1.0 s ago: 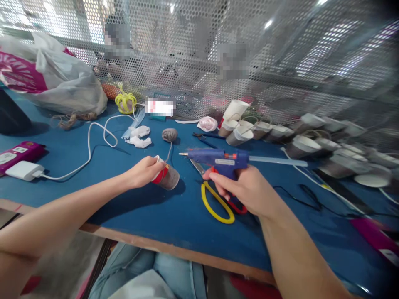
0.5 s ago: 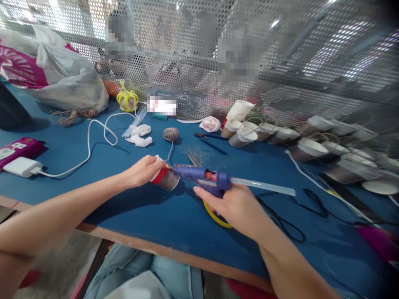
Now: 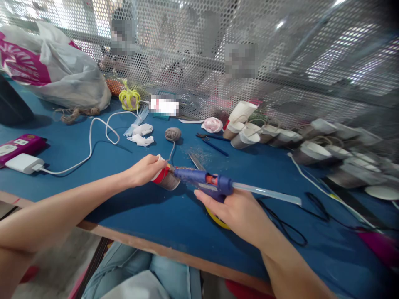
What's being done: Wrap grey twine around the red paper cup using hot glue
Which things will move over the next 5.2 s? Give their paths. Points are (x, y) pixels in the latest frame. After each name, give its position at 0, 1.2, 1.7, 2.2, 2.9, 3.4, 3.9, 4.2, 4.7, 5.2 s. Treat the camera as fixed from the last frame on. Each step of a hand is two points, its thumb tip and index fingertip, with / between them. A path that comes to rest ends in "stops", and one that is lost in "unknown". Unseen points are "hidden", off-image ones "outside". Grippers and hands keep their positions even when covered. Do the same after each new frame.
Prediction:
blue hot glue gun: (208, 182) (201, 191) (205, 189) (205, 190) (209, 180) (208, 173) (210, 173) (211, 174) stops
right hand: (201, 188)/(198, 189) (196, 195)/(197, 198) (200, 192)/(195, 194) (201, 193)/(195, 197) (201, 188)/(203, 191) (199, 183)/(208, 198) (199, 184)/(213, 202) (200, 185)/(214, 205) (201, 185)/(215, 204) (201, 185)/(217, 207)

